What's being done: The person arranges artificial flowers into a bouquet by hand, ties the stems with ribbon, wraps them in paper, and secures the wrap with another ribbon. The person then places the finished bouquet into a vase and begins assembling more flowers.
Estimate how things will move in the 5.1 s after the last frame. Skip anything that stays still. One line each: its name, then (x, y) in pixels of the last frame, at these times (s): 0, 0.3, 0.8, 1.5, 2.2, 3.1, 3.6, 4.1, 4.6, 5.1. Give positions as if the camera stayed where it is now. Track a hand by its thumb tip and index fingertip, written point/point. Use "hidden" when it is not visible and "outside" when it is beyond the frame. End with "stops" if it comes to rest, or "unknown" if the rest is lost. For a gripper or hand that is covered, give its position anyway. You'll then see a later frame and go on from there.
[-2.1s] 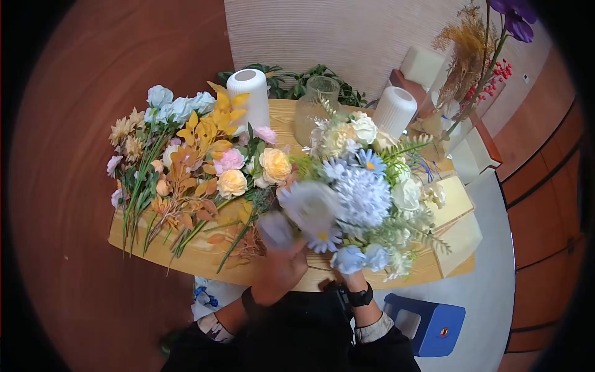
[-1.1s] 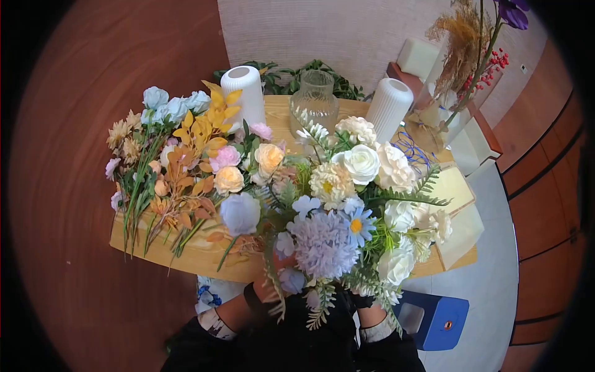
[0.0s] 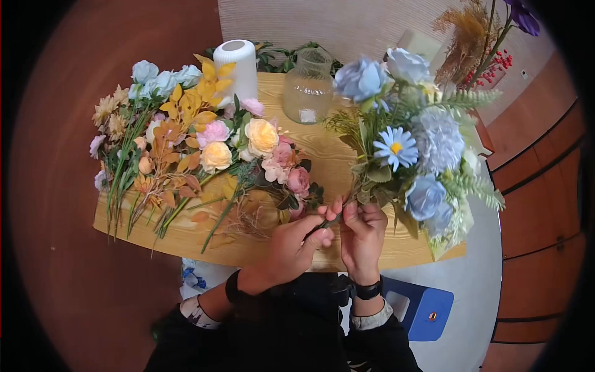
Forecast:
blue and white bouquet: (409, 144) (412, 143) (382, 175) (346, 204) (328, 224) (366, 170) (390, 197) (392, 194) (408, 165) (368, 143)
left hand: (323, 231)/(325, 226) (325, 233)/(328, 240) (317, 246)/(322, 237) (320, 264)/(327, 246) (332, 257)/(335, 241) (340, 231)/(338, 228) (335, 250)/(337, 237) (348, 253)/(348, 246) (130, 172)/(132, 162) (126, 177)/(122, 168)
right hand: (349, 203)/(343, 207) (356, 203)/(346, 209) (340, 211)/(332, 208) (337, 232)/(332, 227) (345, 256)/(343, 250) (332, 233)/(328, 237) (330, 248)/(334, 238) (349, 246)/(355, 235) (353, 222)/(348, 219) (324, 206)/(326, 210)

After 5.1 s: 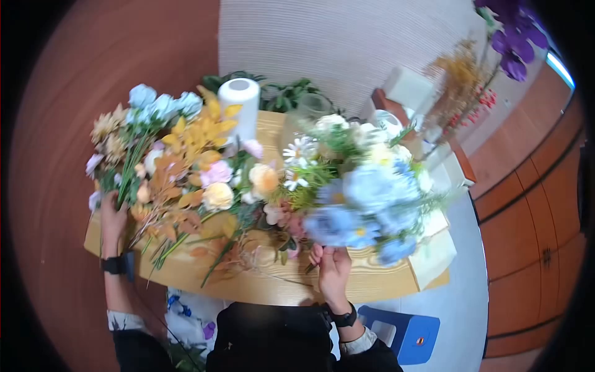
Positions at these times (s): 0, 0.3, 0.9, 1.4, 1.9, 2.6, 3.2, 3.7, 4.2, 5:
blue and white bouquet: (363, 191) (363, 204) (367, 207) (377, 201) (376, 202) (380, 203) (371, 199) (372, 203) (369, 201) (373, 203)
light blue flower bunch: (156, 113) (160, 107) (183, 110) stops
pink peony stem: (96, 180) (96, 180) (96, 180) (101, 176) (74, 165) (89, 144) (101, 172) stops
beige dahlia stem: (111, 132) (111, 132) (111, 132) (111, 132) (85, 98) (122, 82) (111, 124) stops
peach rose bunch: (141, 183) (141, 183) (141, 183) (141, 183) (141, 183) (141, 183) (133, 186) (88, 156) (93, 163) (83, 183)
mauve and pink flower sprig: hidden hidden (106, 149) (106, 149) (106, 149) (106, 149) (106, 149) (113, 130) (109, 112) (134, 141)
left hand: (122, 203)/(118, 193) (130, 195)/(126, 185) (149, 213)/(149, 204) (102, 201)/(100, 200) (72, 183)/(79, 180) (80, 169)/(80, 164) (116, 215)/(113, 210) (90, 200)/(94, 205) (94, 212)/(98, 205) (91, 223)/(96, 228)
right hand: (322, 248)/(324, 251) (323, 267)/(318, 261) (330, 257)/(327, 255) (331, 256)/(330, 253) (329, 258)/(334, 254) (329, 259)/(334, 253) (328, 257)/(332, 250) (335, 254)/(334, 254) (333, 253)/(334, 253) (337, 255)/(336, 254)

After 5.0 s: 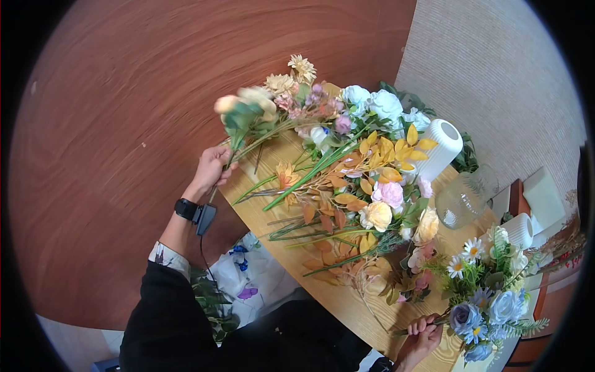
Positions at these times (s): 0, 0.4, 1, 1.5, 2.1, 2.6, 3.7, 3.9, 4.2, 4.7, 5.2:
blue and white bouquet: (485, 298) (485, 299) (486, 300) (488, 300) (489, 303) (491, 303) (477, 301) (475, 295) (484, 326) (470, 322) (458, 318)
peach rose bunch: (244, 112) (260, 113) (285, 92) (329, 142) (329, 142) (313, 108) (398, 324) (405, 326) (322, 142) (299, 113) (329, 151)
left hand: (231, 152)/(234, 159) (236, 138)/(239, 144) (264, 131)/(270, 129) (275, 147)/(269, 133) (288, 149)/(288, 139) (286, 135)/(288, 122) (376, 334)/(394, 321) (387, 342)/(406, 322) (340, 184)/(337, 158) (277, 140)/(279, 127) (299, 176)/(307, 168)
right hand: (432, 323)/(430, 321) (433, 323)/(430, 320) (433, 325)/(430, 322) (434, 327)/(431, 324) (436, 327)/(432, 324) (440, 325)/(437, 322) (391, 329)/(397, 320) (385, 327)/(391, 316) (436, 328)/(435, 324) unknown

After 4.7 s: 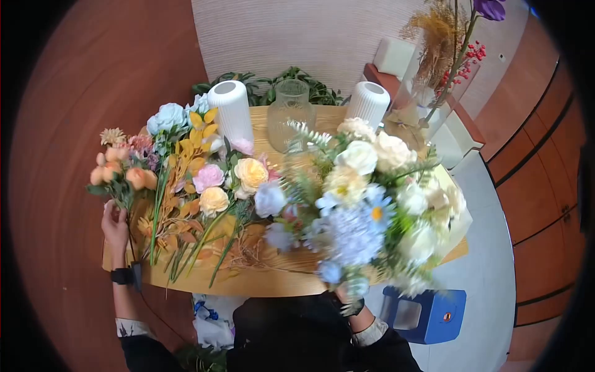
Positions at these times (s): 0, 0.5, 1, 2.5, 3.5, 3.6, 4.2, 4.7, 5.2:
blue and white bouquet: (381, 205) (368, 212) (367, 209) (383, 212) (391, 195) (391, 193) (389, 196) (372, 201) (384, 201)
pink peony stem: (108, 198) (108, 198) (108, 198) (108, 198) (95, 181) (87, 176) (161, 171) (304, 184) (224, 170)
peach rose bunch: (121, 177) (152, 186) (170, 194) (162, 186) (173, 198) stops
left hand: (121, 210)/(116, 199) (145, 223)/(146, 213) (150, 239)/(148, 215) (140, 226)/(139, 210) (98, 219)/(96, 218) (92, 217)/(89, 214) (185, 233)/(184, 206) (325, 244)/(326, 233) (284, 216)/(286, 210)

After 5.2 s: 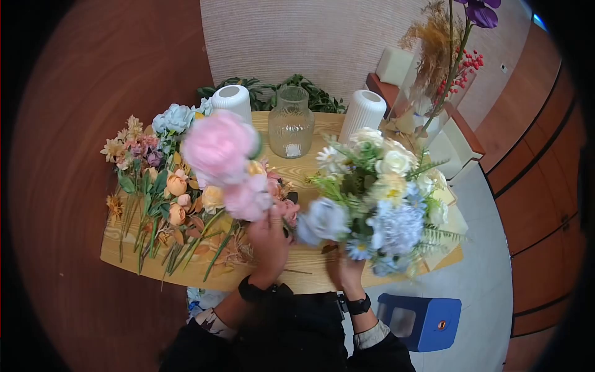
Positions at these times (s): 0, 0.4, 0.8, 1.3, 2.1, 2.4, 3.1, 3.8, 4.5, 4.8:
blue and white bouquet: (381, 205) (382, 215) (365, 226) (359, 214) (389, 201) (414, 196) (382, 215) (404, 209) (400, 208) (390, 215)
pink peony stem: (228, 167) (322, 213) (299, 246) (279, 215) (294, 201) (257, 171) (311, 223) (326, 218) (341, 227) (378, 260)
left hand: (283, 213)/(285, 208) (299, 247)/(305, 238) (288, 242)/(300, 238) (286, 257)/(305, 248) (302, 231)/(304, 214) (299, 233)/(307, 225) (319, 263)/(325, 243) (322, 255)/(328, 243) (328, 263)/(331, 249) (339, 271)/(333, 251)
right hand: (337, 248)/(339, 237) (331, 260)/(336, 245) (334, 256)/(337, 243) (337, 257)/(337, 247) (351, 244)/(346, 242) (361, 234)/(353, 236) (369, 278)/(356, 266) (362, 282)/(355, 270) (365, 263)/(369, 251) (374, 254)/(379, 242)

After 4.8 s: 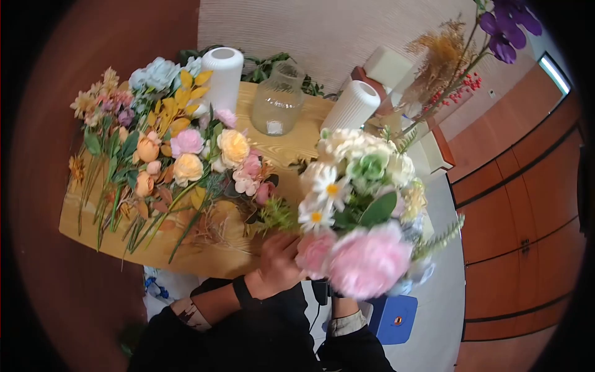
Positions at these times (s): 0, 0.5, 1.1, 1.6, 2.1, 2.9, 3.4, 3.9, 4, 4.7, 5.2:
blue and white bouquet: (363, 209) (333, 233) (315, 237) (329, 228) (330, 213) (328, 189) (363, 137) (372, 142) (371, 138) (334, 172) (329, 240)
pink peony stem: (363, 256) (260, 253) (246, 217) (275, 186) (278, 156) (289, 112) hidden hidden hidden hidden (379, 155)
left hand: (315, 262)/(312, 241) (258, 257)/(240, 239) (257, 241)/(268, 232) (282, 260)/(285, 234) (283, 264)/(306, 246) (285, 259)/(290, 233) (343, 195)/(346, 195) (341, 206)/(343, 214) (347, 202)/(350, 210) (278, 248)/(286, 236) (274, 259)/(280, 246)
right hand: (338, 245)/(343, 234) (322, 274)/(328, 262) (305, 278)/(310, 264) (300, 271)/(304, 256) (292, 273)/(294, 258) (298, 246)/(304, 232) (326, 211)/(325, 198) (332, 227)/(321, 216) (336, 230)/(325, 222) (311, 227)/(313, 215) (319, 282)/(322, 270)

